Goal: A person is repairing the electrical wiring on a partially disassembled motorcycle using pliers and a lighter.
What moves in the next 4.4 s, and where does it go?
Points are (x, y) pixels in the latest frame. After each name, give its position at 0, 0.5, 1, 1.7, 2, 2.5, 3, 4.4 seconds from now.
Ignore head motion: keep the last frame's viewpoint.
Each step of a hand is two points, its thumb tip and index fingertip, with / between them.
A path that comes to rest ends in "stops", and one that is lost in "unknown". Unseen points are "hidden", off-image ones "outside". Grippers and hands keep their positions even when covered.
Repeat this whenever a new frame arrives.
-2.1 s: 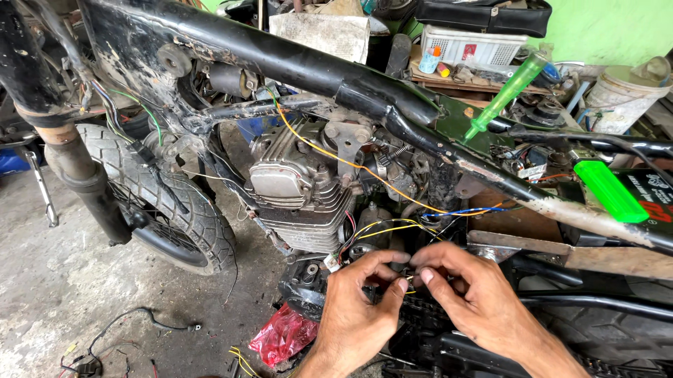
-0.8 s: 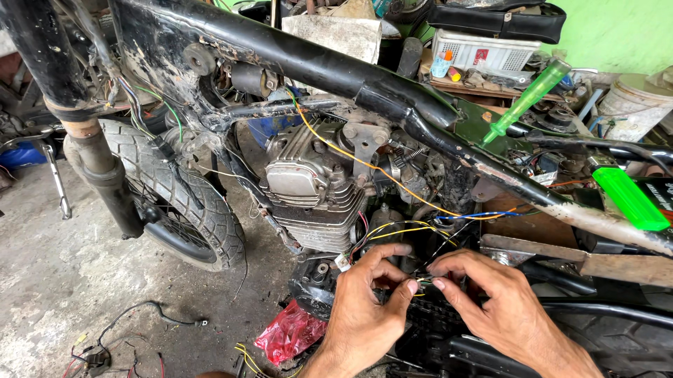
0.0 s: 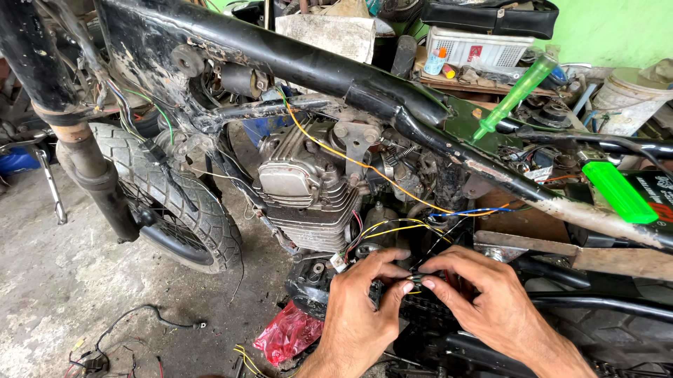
left hand: (407, 282)/(409, 255) (403, 282)/(409, 258) (400, 281)/(414, 256) (404, 278)/(407, 270) (401, 277)/(406, 275) (398, 279)/(408, 280) (410, 277)/(413, 274) (408, 276)/(415, 279)

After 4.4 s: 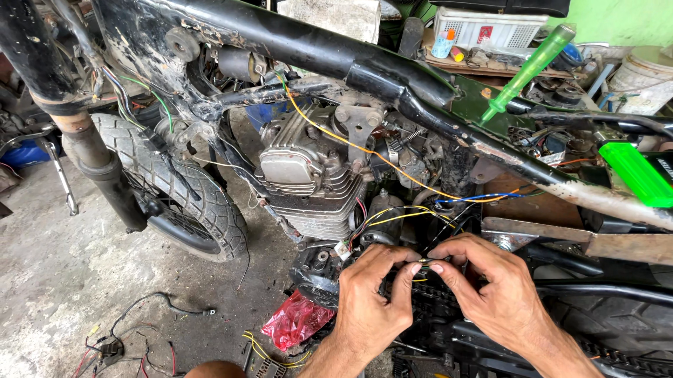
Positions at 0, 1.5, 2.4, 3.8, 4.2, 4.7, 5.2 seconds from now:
left hand: (412, 262)/(419, 264) (414, 269)/(419, 267) (419, 269)/(423, 265) (420, 263)/(424, 265) (423, 263)/(430, 263) (421, 263)/(432, 266) (421, 254)/(427, 255)

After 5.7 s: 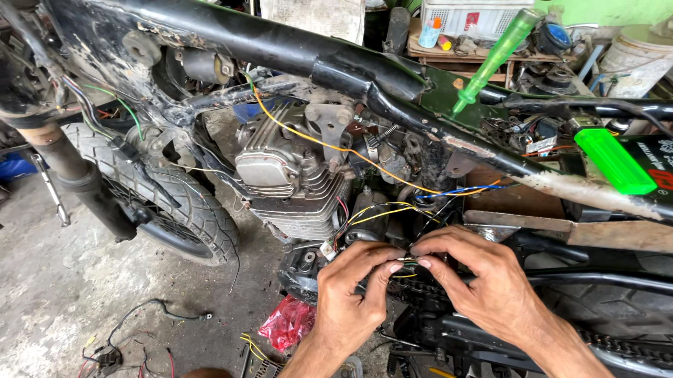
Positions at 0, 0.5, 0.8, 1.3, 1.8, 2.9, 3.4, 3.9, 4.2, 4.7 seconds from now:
left hand: (395, 259)/(402, 257) (393, 259)/(400, 256) (393, 262)/(402, 259) (392, 260)/(396, 259) (392, 262)/(398, 263) (391, 262)/(398, 266) stops
right hand: (422, 260)/(415, 257) (419, 266)/(412, 249) (418, 263)/(414, 259) (417, 260)/(414, 257) (415, 264)/(414, 262) (414, 266)/(411, 266) (410, 267)/(407, 265) (408, 266)/(406, 262) (412, 263)/(410, 258) (412, 261)/(410, 262)

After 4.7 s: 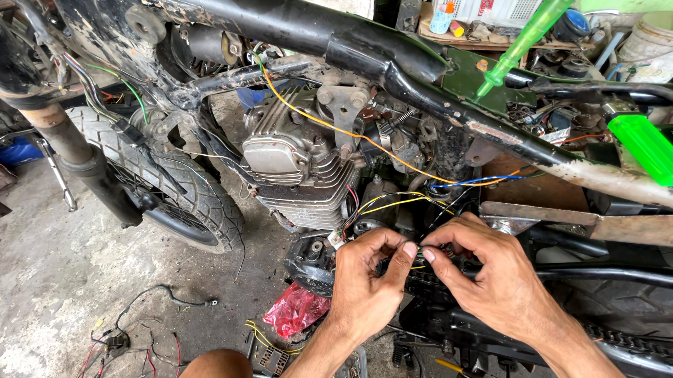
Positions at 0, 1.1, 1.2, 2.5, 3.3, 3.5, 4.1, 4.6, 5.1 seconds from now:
black and yellow spliced wires: (420, 248) (419, 248) (420, 248) (464, 245) (491, 258) stops
left hand: (411, 244)/(411, 261) (410, 245)/(415, 254) (409, 245)/(415, 253) (457, 246)/(456, 242) (479, 250)/(480, 250) (481, 253)/(483, 254) (481, 255)/(481, 259) (471, 250)/(480, 260) (474, 251)/(478, 256)
right hand: (427, 251)/(425, 252) (427, 255)/(425, 253) (428, 256)/(425, 252) (478, 239)/(479, 239) (507, 272)/(497, 263) (507, 267)/(499, 260) (500, 266)/(495, 261) (497, 264)/(491, 270) (500, 263)/(492, 264)

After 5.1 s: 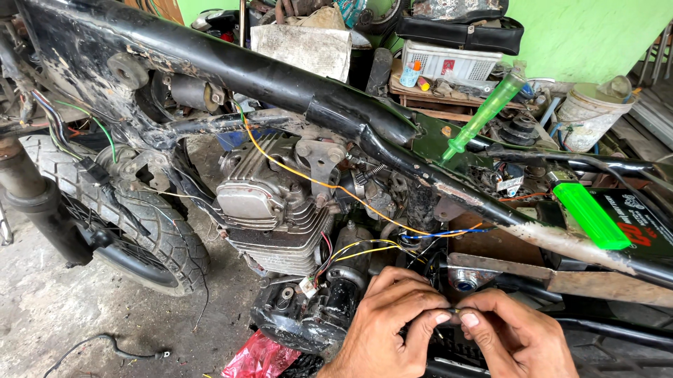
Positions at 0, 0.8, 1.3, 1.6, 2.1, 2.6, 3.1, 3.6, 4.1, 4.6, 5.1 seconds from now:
left hand: (443, 307)/(447, 311) (446, 309)/(445, 309) (443, 308)/(445, 309) (441, 306)/(444, 310) (438, 305)/(444, 311) (438, 305)/(441, 302) (434, 298)/(440, 299) (436, 304)/(439, 304) (438, 308)/(440, 305) (440, 311)/(438, 310) (437, 307)/(436, 309)

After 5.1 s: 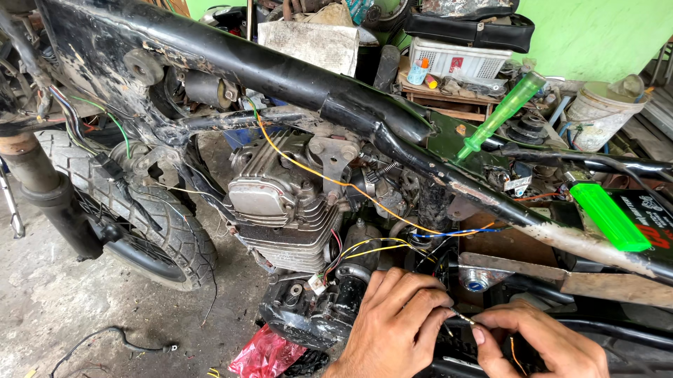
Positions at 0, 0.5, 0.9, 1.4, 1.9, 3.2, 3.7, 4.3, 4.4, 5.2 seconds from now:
left hand: (449, 304)/(447, 306) (438, 309)/(454, 306) (446, 314)/(452, 310) (440, 314)/(451, 308) (446, 317)/(457, 308) (464, 321)/(461, 306) (454, 313)/(462, 319) (456, 314)/(455, 308) (452, 311)/(457, 313) (456, 312)/(457, 307)

